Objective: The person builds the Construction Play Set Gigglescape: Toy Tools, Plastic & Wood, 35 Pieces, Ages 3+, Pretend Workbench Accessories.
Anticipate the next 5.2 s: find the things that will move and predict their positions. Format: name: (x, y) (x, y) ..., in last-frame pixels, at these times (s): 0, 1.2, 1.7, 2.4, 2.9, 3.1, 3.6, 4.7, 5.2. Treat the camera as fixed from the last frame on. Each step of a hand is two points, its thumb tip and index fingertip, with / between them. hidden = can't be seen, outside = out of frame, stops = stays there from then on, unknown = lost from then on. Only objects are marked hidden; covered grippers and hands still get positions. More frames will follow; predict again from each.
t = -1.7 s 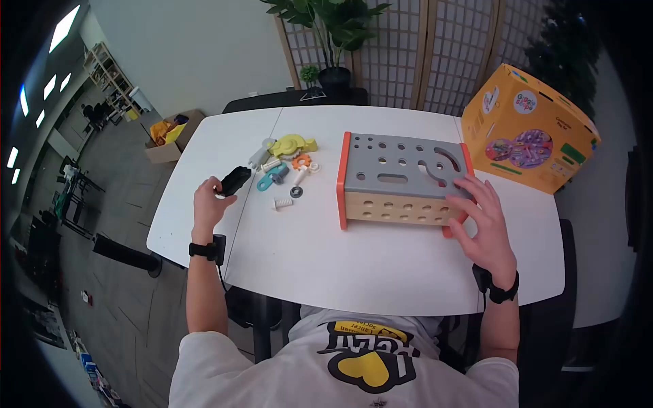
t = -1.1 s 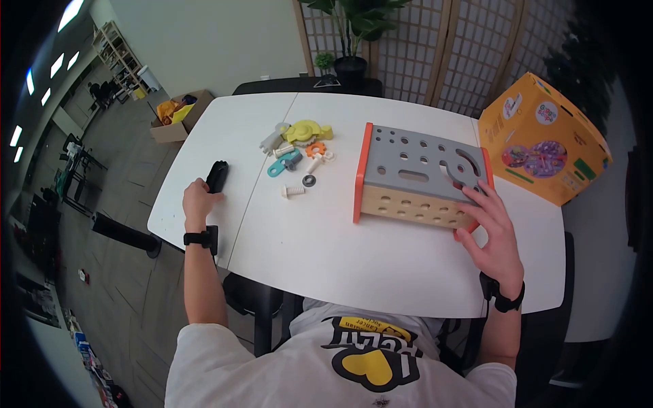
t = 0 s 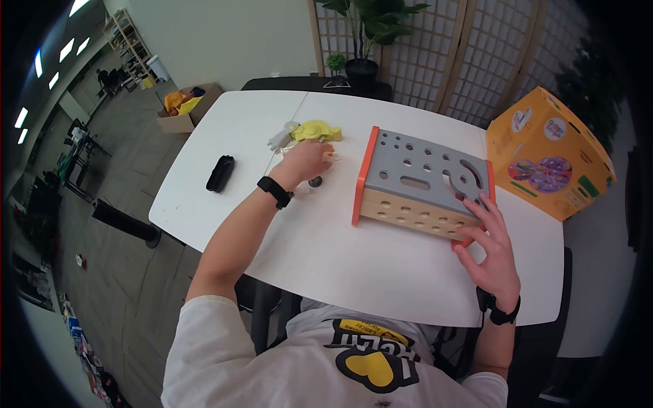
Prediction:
wooden toy workbench with orange ends: (422, 184) (408, 199) (407, 203) (407, 202) (407, 200) (407, 200) (407, 200) hidden (408, 200)
white toy bolt: hidden (436, 158) (476, 194) (484, 203) stops
left hand: (328, 164)/(328, 153) (427, 161)/(420, 145) (477, 203)/(473, 188) (476, 198)/(479, 193) (474, 199)/(484, 195) (474, 200)/(481, 196) (468, 199)/(474, 194) (477, 207)/(480, 201) (480, 206)/(485, 199)
right hand: (461, 250)/(463, 236) (472, 237)/(479, 209) (470, 232)/(478, 203) stops

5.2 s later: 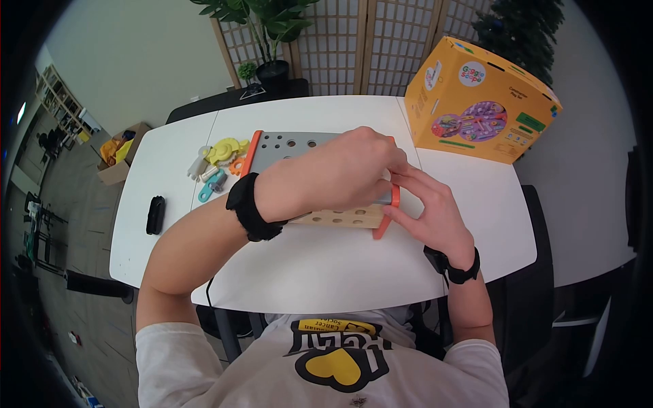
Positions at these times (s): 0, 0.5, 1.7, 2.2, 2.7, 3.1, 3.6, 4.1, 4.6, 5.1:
left hand: (386, 182)/(393, 172) (384, 179)/(385, 172) (379, 176)/(374, 170) (385, 176)/(384, 170) (380, 183)/(388, 180) (380, 186)/(387, 181) (375, 184)/(381, 182) (370, 185)/(378, 181) (370, 184)/(375, 178) (372, 185)/(370, 178)

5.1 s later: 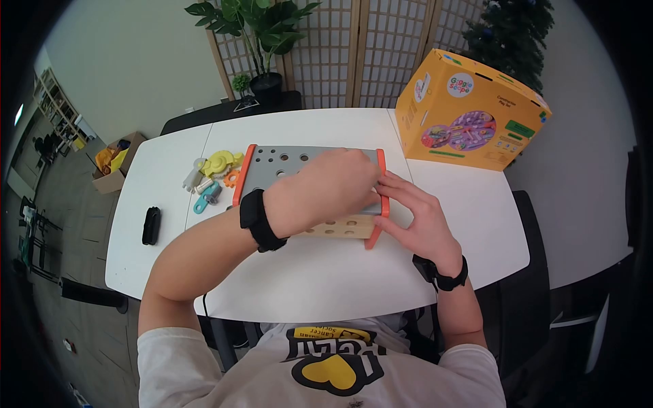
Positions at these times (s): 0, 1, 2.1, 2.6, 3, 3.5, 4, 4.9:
wooden toy workbench with orange ends: (316, 200) (316, 198) (315, 197) (313, 196) (309, 192) (322, 189) (318, 183) (325, 180)
gray toy bolt: (211, 197) (211, 197) (211, 197) (211, 197) (211, 197) (211, 197) (209, 191) (300, 219)
left hand: (362, 196)/(360, 189) (368, 193)/(368, 187) (359, 196)/(360, 187) (361, 203)/(358, 195) (361, 208)/(361, 200) (284, 188)/(284, 167) (210, 200)/(208, 191) (290, 236)/(293, 219)
right hand: (377, 220)/(377, 189) (378, 219)/(377, 188) (378, 219)/(377, 188) (378, 219)/(377, 188) (377, 224)/(378, 188) (381, 235)/(388, 197) (375, 234)/(385, 199) (375, 230)/(385, 199)

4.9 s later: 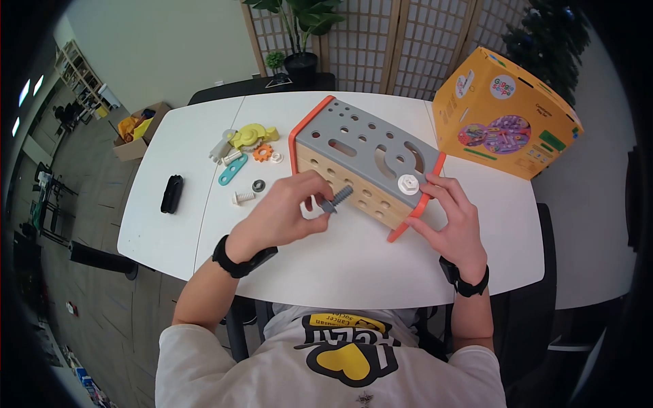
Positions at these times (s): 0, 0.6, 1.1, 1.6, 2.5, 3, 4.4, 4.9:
wooden toy workbench with orange ends: (365, 163) (365, 164) (365, 163) (368, 163) (389, 160) (385, 184) (374, 198) (374, 198)
white toy bolt: (408, 185) (408, 185) (408, 185) (408, 185) (425, 109) hidden hidden hidden
gray toy bolt: (336, 200) (363, 205) (364, 198) (374, 194) (416, 140) (396, 137) (342, 183) (342, 183)
left hand: (323, 217)/(328, 199) (361, 223)/(355, 202) (358, 210)/(350, 196) (354, 196)/(348, 184) (317, 178)/(344, 160) (317, 170)/(325, 150) (305, 237)/(304, 228) (263, 189)/(265, 182)
right hand: (410, 220)/(424, 190) (413, 218)/(424, 190) (413, 218)/(423, 189) (421, 214)/(430, 185) (447, 191)/(447, 161) (450, 175)/(446, 160) (374, 121)/(370, 119) (373, 138)/(366, 119)

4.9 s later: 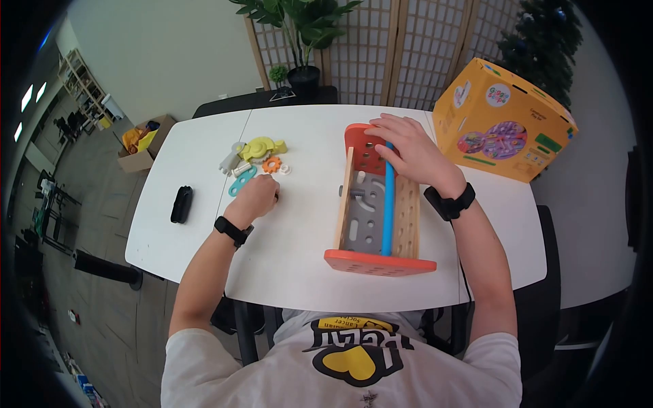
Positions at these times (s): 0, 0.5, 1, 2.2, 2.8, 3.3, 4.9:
gray toy nut: (276, 196) (332, 164) (364, 153) (367, 192) stops
left hand: (273, 200)/(275, 193) (335, 177)/(332, 166) (365, 171)/(360, 158) (348, 188)/(338, 190) stops
right hand: (378, 149)/(371, 132) (362, 173)/(360, 149) (373, 159)/(368, 141) (370, 187)/(373, 187) (366, 191)/(370, 188) (366, 188)/(369, 187) (363, 192)/(364, 196)

